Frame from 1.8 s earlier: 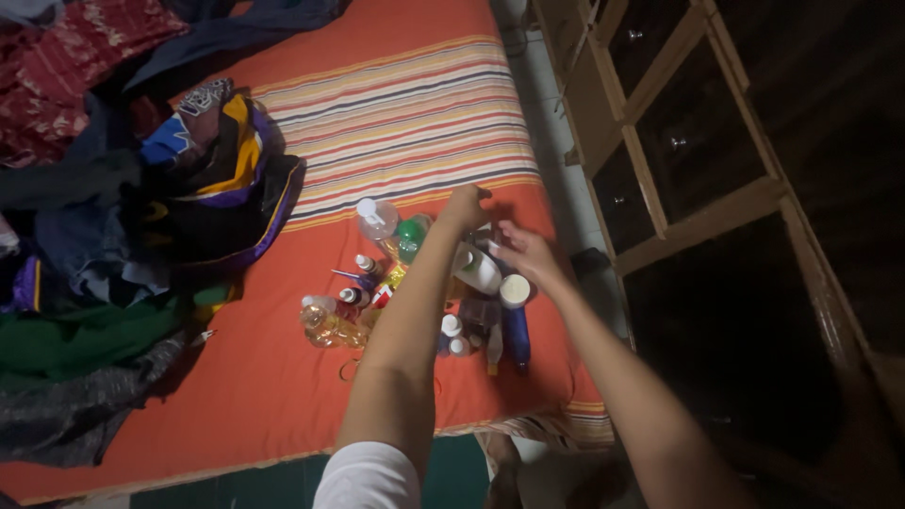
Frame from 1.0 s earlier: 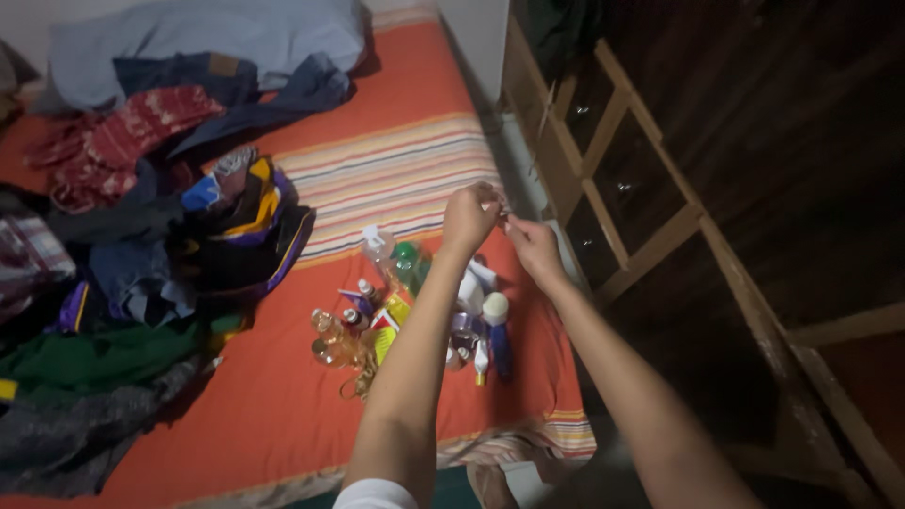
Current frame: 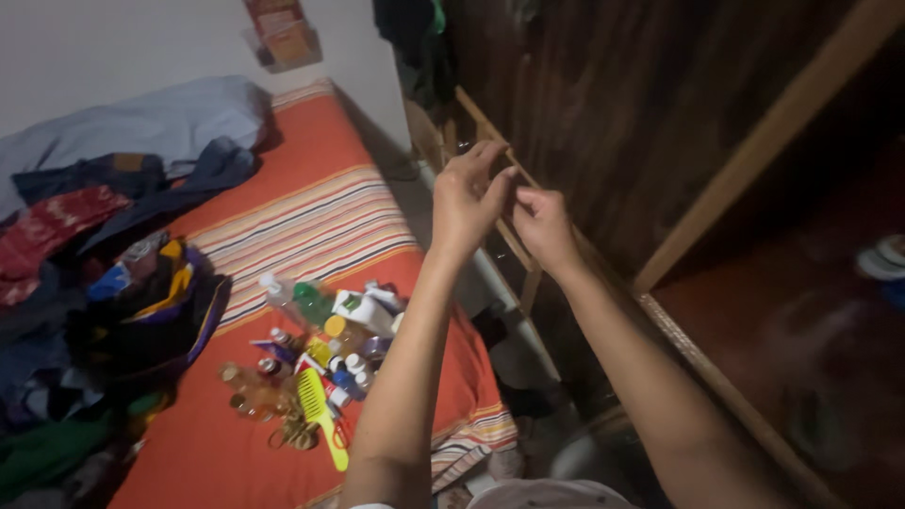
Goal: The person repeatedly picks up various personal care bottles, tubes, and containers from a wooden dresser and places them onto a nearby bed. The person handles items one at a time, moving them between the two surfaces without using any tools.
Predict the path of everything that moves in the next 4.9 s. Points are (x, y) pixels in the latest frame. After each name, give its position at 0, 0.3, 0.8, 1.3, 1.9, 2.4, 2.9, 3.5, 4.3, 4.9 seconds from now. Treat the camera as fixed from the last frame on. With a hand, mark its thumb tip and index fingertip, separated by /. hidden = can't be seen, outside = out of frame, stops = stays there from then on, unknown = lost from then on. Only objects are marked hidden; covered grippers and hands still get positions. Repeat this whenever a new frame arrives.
left hand: (511, 174)/(503, 146) (597, 171)/(593, 135) (738, 188)/(744, 161) (806, 197)/(804, 174) outside outside outside outside outside outside
right hand: (503, 194)/(494, 198) (571, 195)/(560, 199) (685, 200)/(672, 213) (756, 215)/(739, 216) outside/(890, 238) outside outside outside outside outside

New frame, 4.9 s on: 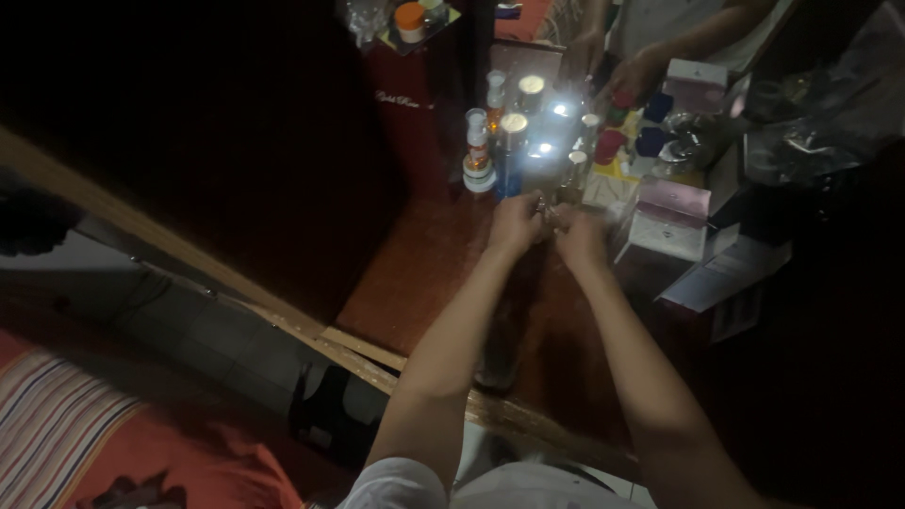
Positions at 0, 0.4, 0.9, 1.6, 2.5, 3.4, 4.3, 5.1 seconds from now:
round pink glass perfume bottle: (542, 216) (512, 231) (503, 238) (481, 249) (335, 284) (177, 412) outside (17, 460)
small amber bottle with gold cap: (561, 216) (538, 230) (533, 236) (511, 244) (364, 272) (186, 395) outside outside
left hand: (540, 213)/(540, 206) (511, 226)/(507, 220) (509, 255)/(501, 229) (482, 261)/(474, 250) (322, 321)/(300, 306) (127, 496)/(87, 475) outside outside
right hand: (555, 226)/(552, 209) (529, 239)/(533, 210) (518, 254)/(535, 220) (496, 265)/(500, 251) (350, 308)/(354, 291) (172, 453)/(164, 434) outside outside

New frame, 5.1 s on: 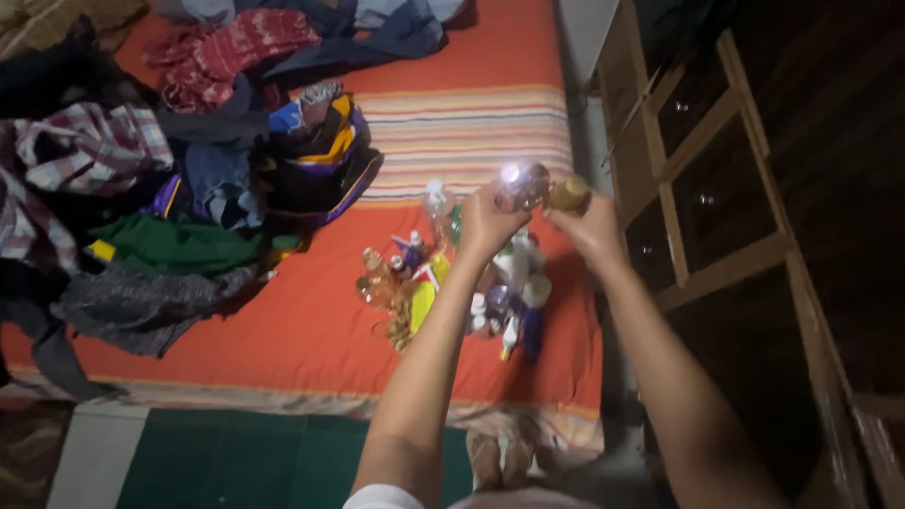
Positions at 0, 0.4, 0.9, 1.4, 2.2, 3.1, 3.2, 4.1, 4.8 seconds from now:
round pink glass perfume bottle: (523, 185) (514, 151) (505, 157) (511, 165) (504, 179) (499, 167) (498, 168) (426, 160) (426, 160)
small amber bottle with gold cap: (568, 195) (549, 154) (536, 164) (541, 174) (518, 189) (515, 187) (515, 188) (441, 163) (441, 163)
clear bottle with green cap: (455, 222) (455, 222) (455, 222) (455, 222) (455, 222) (455, 222) (455, 222) (423, 220) (439, 222)
left hand: (525, 214)/(505, 212) (524, 181)/(509, 167) (516, 179)/(509, 167) (519, 189)/(514, 171) (515, 199)/(511, 185) (521, 194)/(504, 169) (516, 193)/(503, 170) (343, 236)/(337, 232) (399, 235)/(389, 224)
right hand: (548, 213)/(551, 195) (534, 182)/(535, 157) (526, 189)/(529, 167) (532, 195)/(534, 183) (512, 210)/(513, 191) (508, 212)/(516, 187) (508, 211)/(515, 185) (376, 226)/(369, 205) (412, 205)/(413, 187)

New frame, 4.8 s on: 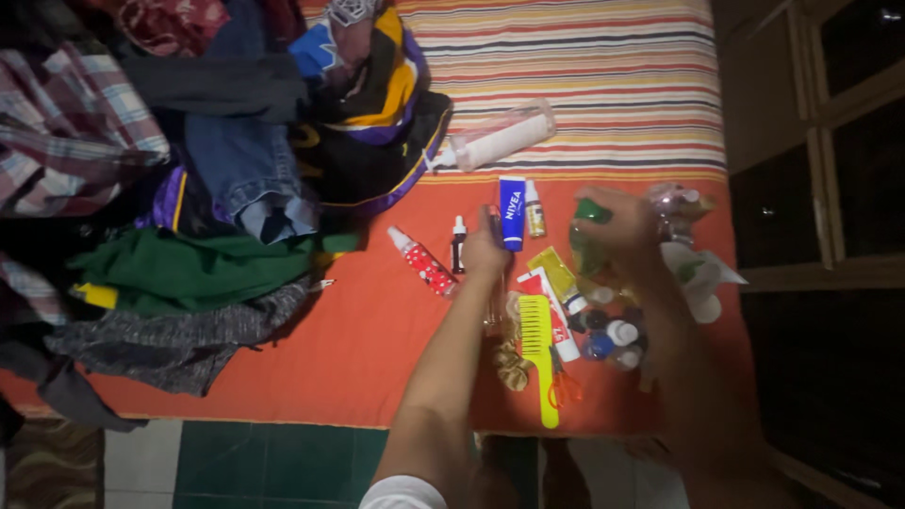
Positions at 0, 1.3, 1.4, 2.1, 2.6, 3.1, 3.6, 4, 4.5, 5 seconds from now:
clear bottle with green cap: (590, 233) (608, 228) (610, 228) (602, 233) (600, 235) (601, 232) (602, 235) (579, 247) (579, 245) (578, 253)
tall peach body mist bottle: (495, 290) (583, 211) (584, 211) (573, 232) (570, 234) (569, 230) (571, 224) (555, 227) stops
small round gold-lidded bottle: (445, 288) (445, 288) (445, 288) (445, 288) (445, 288) (445, 288) (445, 288) (445, 288) (455, 281) (517, 205)
left hand: (506, 228)/(487, 209) (585, 227)/(590, 180) (586, 231)/(586, 172) (580, 256)/(588, 197) (577, 249)/(573, 225) (581, 262)/(580, 189) (577, 262)/(575, 188) (552, 256)/(548, 191) (463, 289)/(454, 252) (540, 205)/(538, 195)
right hand: (580, 228)/(583, 198) (606, 235)/(603, 200) (604, 235)/(605, 194) (592, 243)/(594, 194) (602, 243)/(593, 201) (599, 252)/(595, 195) (596, 253)/(591, 195) (570, 219)/(564, 188) (581, 220)/(574, 200) (576, 230)/(571, 211)

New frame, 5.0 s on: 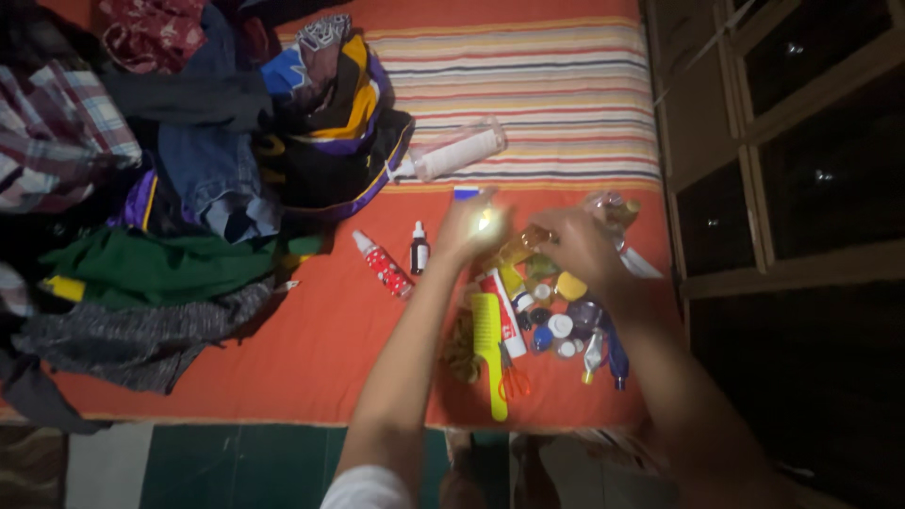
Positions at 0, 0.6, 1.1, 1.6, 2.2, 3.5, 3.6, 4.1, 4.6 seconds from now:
clear bottle with green cap: (542, 266) (541, 254) (539, 250) (542, 254) hidden (544, 256) (548, 256) (588, 258) (588, 258)
tall peach body mist bottle: (523, 245) (525, 230) (529, 221) (531, 227) (524, 235) (522, 244) (524, 245) (558, 266) (558, 266)
small round gold-lidded bottle: (484, 222) (511, 212) (513, 207) (517, 211) (505, 226) hidden hidden hidden hidden
left hand: (504, 221)/(502, 212) (512, 224)/(529, 194) (504, 228)/(527, 175) (520, 230)/(530, 192) (521, 223)/(534, 214) (526, 233)/(531, 194) (521, 228)/(529, 192) (511, 228)/(519, 193) (606, 266)/(611, 230)
right hand: (536, 244)/(531, 226) (526, 244)/(523, 200) (532, 235)/(532, 189) (535, 235)/(527, 209) (522, 241)/(522, 227) (517, 235)/(524, 205) (525, 236)/(536, 208) (632, 235)/(625, 215) (751, 335)/(753, 312)

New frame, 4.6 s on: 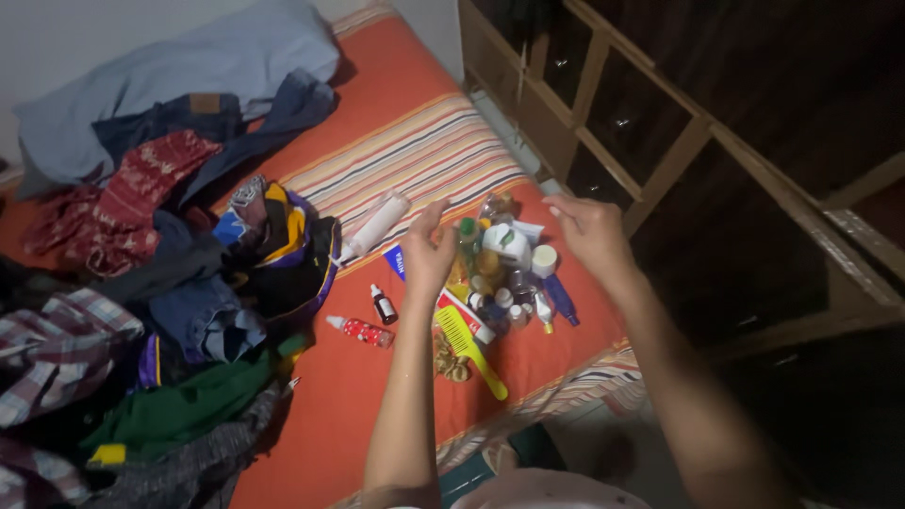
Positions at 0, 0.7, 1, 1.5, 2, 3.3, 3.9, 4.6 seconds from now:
left hand: (456, 223)/(445, 199) (762, 204)/(765, 167) outside outside outside outside outside outside
right hand: (558, 210)/(548, 196) (807, 227)/(808, 207) outside outside outside outside outside outside

